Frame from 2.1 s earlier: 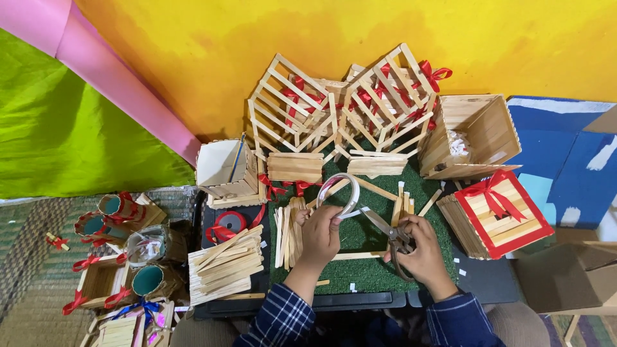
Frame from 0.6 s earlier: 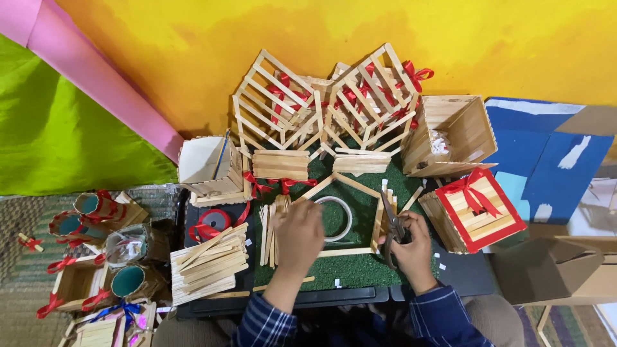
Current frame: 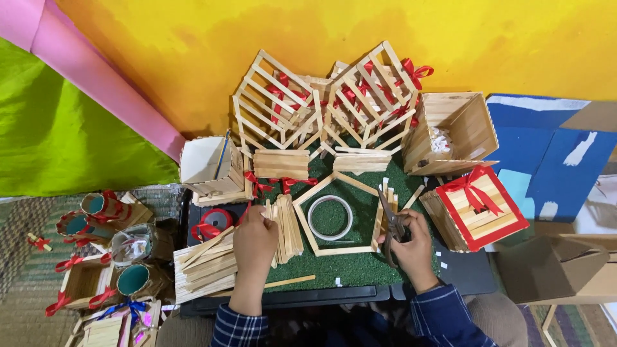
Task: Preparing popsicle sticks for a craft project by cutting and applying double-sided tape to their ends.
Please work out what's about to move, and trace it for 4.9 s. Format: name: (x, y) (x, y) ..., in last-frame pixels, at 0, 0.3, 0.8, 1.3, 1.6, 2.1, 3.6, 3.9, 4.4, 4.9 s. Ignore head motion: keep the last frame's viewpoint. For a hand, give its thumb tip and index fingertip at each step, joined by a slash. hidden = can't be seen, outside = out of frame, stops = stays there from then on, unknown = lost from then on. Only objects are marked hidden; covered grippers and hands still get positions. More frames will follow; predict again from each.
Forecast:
large metal scissors: (391, 223) (389, 223) (373, 225) (369, 227) (368, 229) (373, 231) (382, 218) stops
wooden popsicle stick: hidden (302, 204) (312, 184) (314, 180) (320, 183) (321, 188) (326, 194) (324, 191) (322, 191) (325, 197)
small piece of white tape: (380, 187) (376, 187) (343, 198) (338, 201) (337, 203) (333, 204) (346, 202) stops
left hand: (268, 225)/(265, 213) (297, 206)/(307, 201) (328, 195)/(327, 185) (332, 201)/(336, 195) (335, 205)/(339, 201) (334, 203)/(338, 201) (335, 207)/(345, 198) (336, 202)/(338, 191) (338, 204)/(344, 198) (337, 207)/(345, 202)
right hand: (377, 234)/(399, 230) (376, 237)/(398, 229) (371, 243)/(387, 231) (373, 243)/(382, 226) (371, 245)/(381, 224) (369, 255)/(389, 231) (352, 205)/(350, 204) (349, 205)/(349, 204) (347, 207)/(347, 208) (349, 208)/(350, 209)

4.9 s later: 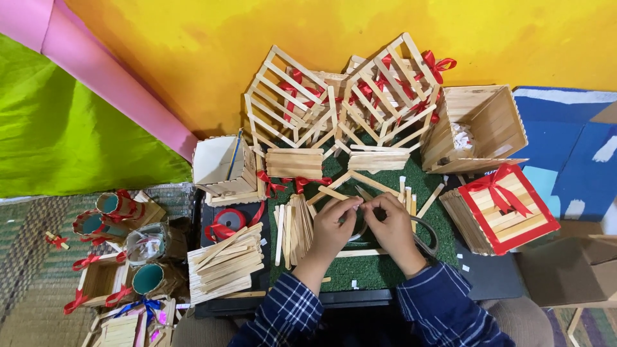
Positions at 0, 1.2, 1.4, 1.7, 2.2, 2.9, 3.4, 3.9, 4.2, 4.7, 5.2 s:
roll of white double-sided tape: (346, 219) (346, 219) (346, 219) (346, 219) (345, 218) (353, 207) (344, 202) (348, 202) (345, 197) (347, 189) (352, 194)
large metal scissors: (400, 219) (398, 225) (396, 223) (416, 226) (430, 230) (410, 244) (410, 238) (409, 236) (404, 239) (398, 230) (396, 230)
wooden popsicle stick: (340, 197) (354, 198) (357, 198) (375, 219) (376, 220) (365, 209) (352, 201) (346, 230) (349, 243) stops
small piece of white tape: (361, 206) (362, 227) (365, 225) (354, 241) (337, 266) stops
left hand: (354, 208)/(362, 202) (359, 214)/(362, 195) (364, 214)/(356, 195) (375, 232)/(380, 208) (356, 248)/(357, 233) (349, 213)/(351, 209) (342, 214)/(347, 201) (339, 209)/(331, 185) (344, 209)/(348, 197) (352, 213)/(348, 195) (357, 218)/(353, 200)
right hand: (366, 208)/(366, 209) (407, 254)/(424, 231) (401, 249)/(416, 232) (409, 245)/(428, 235) (416, 244)/(433, 236) (399, 254)/(416, 235) (398, 252)/(415, 238) (399, 251)/(414, 236) (396, 254)/(416, 240) (382, 258)/(412, 230) (382, 255)/(409, 231)

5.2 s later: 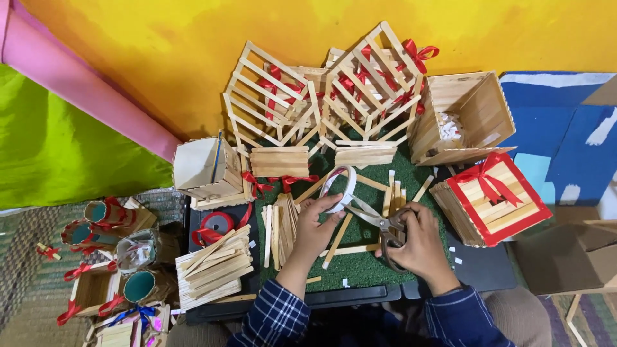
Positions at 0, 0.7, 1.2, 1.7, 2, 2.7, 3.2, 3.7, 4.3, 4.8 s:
roll of white double-sided tape: (337, 190) (336, 192) (341, 192) (338, 190) (335, 190) (339, 205) stops
large metal scissors: (384, 225) (381, 224) (382, 224) (382, 224) (382, 224) (402, 216) (401, 216) (396, 226) (408, 228) (422, 231)
wooden popsicle stick: (337, 240) (337, 240) (337, 240) (337, 240) (337, 240) (336, 238) (341, 231) (358, 223) (368, 212) (373, 211)
small piece of white tape: (325, 265) (325, 265) (325, 265) (325, 265) (325, 265) (325, 263) hidden hidden hidden (349, 201)
left hand: (344, 214)/(340, 195) (330, 203)/(336, 193) (337, 208)/(341, 196) (339, 208)/(341, 193) (340, 208)/(341, 195) (353, 218)/(350, 208) (340, 241)/(342, 220) (359, 224)/(367, 221) (355, 215)/(348, 200) (365, 221)/(373, 209)
right hand: (372, 250)/(399, 224) (374, 249)/(399, 225) (379, 249)/(399, 226) (380, 248)/(400, 228) (381, 244)/(402, 229) (398, 230)/(415, 223) (395, 234)/(412, 224) (392, 233)/(401, 225) (399, 226)/(411, 229) (406, 222)/(409, 222)

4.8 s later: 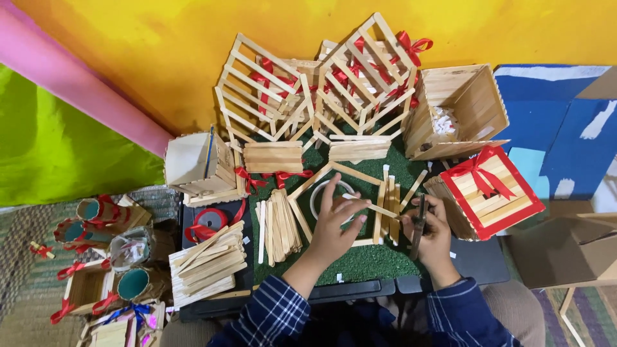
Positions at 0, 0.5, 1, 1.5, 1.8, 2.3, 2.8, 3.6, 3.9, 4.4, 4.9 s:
large metal scissors: (419, 226) (385, 223) (378, 222) (384, 222) (368, 222) (360, 227) stops
wooden popsicle stick: (370, 206) (314, 186) (319, 189) (302, 183) (297, 183) (313, 185) (325, 188) (315, 189) (313, 192) (320, 201) (325, 203)
small piece of white tape: (346, 196) (291, 175) (300, 167) (276, 168) (269, 170) (291, 167) (306, 172) (285, 176) (284, 183) (295, 202) (302, 209)
left hand: (362, 216)/(370, 204) (343, 201)/(342, 194) (329, 199)/(339, 202) (323, 194)/(329, 193) (319, 195)/(320, 184) (334, 200)/(337, 191) (342, 204)/(350, 194) (334, 199)/(337, 185) (338, 201)/(339, 187) (343, 206)/(347, 195) (341, 206)/(351, 195)
right hand: (403, 217)/(406, 217) (392, 226)/(403, 223) (395, 221)/(404, 226) (394, 237)/(412, 222) (375, 244)/(388, 225) (375, 215)/(376, 204) (351, 200)/(351, 194) (354, 204)/(352, 200) stops

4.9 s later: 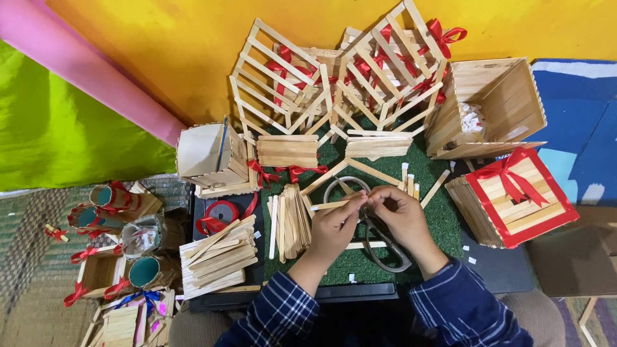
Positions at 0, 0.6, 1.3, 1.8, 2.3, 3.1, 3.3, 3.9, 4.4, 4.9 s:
roll of white double-sided tape: (347, 200) (347, 200) (347, 200) (347, 200) (347, 200) (368, 202) (369, 202) (357, 198) (334, 188) (336, 188)
large metal scissors: (375, 231) (375, 231) (375, 231) (375, 231) (383, 223) (403, 205) (398, 207) (407, 217) (419, 221) (398, 227)
wooden popsicle stick: (338, 202) (340, 206) (379, 169) (417, 191) stops
small piece of white tape: (314, 207) (317, 213) (373, 188) (416, 169) stops
left hand: (355, 207)/(367, 197) (357, 209)/(368, 201) (346, 198)/(355, 183) (345, 200)/(359, 197) (352, 224)/(353, 227) (369, 220)/(367, 213) (372, 223)/(369, 212) (363, 212)/(363, 211) (325, 198)/(333, 200) (333, 203)/(339, 205)
right hand: (367, 202)/(370, 202) (367, 203)/(372, 204) (406, 198)/(403, 193) (420, 214)/(428, 207) (390, 242)/(403, 225) (391, 218)/(395, 209) (383, 219)/(394, 212) (390, 225)/(401, 212) (404, 243)/(427, 225) (391, 273)/(399, 238)

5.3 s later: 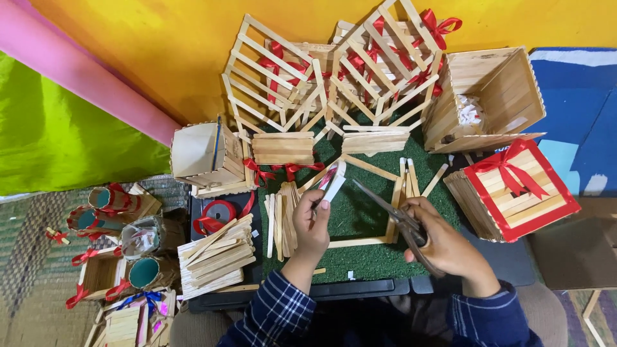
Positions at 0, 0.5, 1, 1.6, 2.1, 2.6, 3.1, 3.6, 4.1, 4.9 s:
roll of white double-sided tape: (330, 184) (338, 187) (337, 187) (341, 187) (341, 187) (344, 196) (347, 203) stops
large metal scissors: (400, 221) (395, 223) (396, 222) (397, 223) (398, 223) (414, 197) (415, 196) (410, 198) (405, 200) (389, 209)
wooden popsicle stick: hidden hidden hidden hidden hidden hidden hidden (260, 209) (325, 171) (316, 171)
small piece of white tape: hidden hidden (350, 186) (353, 187) (353, 185) (391, 149) (392, 151) (382, 158) (377, 162) (349, 182)
left hand: (326, 201)/(333, 203) (336, 204)/(340, 204) (333, 203)/(338, 205) (336, 204)/(341, 205) (336, 205)/(341, 202) (361, 208)/(357, 208) (280, 212)/(272, 206) (262, 217)/(260, 218) (322, 173)/(331, 172) (340, 183)/(347, 178)
right hand: (397, 264)/(403, 231) (393, 268)/(397, 235) (396, 266)/(400, 233) (395, 269)/(400, 235) (394, 261)/(402, 234) (398, 227)/(420, 209) (402, 220)/(424, 205) (399, 221)/(420, 201) (405, 219)/(422, 203) (392, 231)/(409, 210)

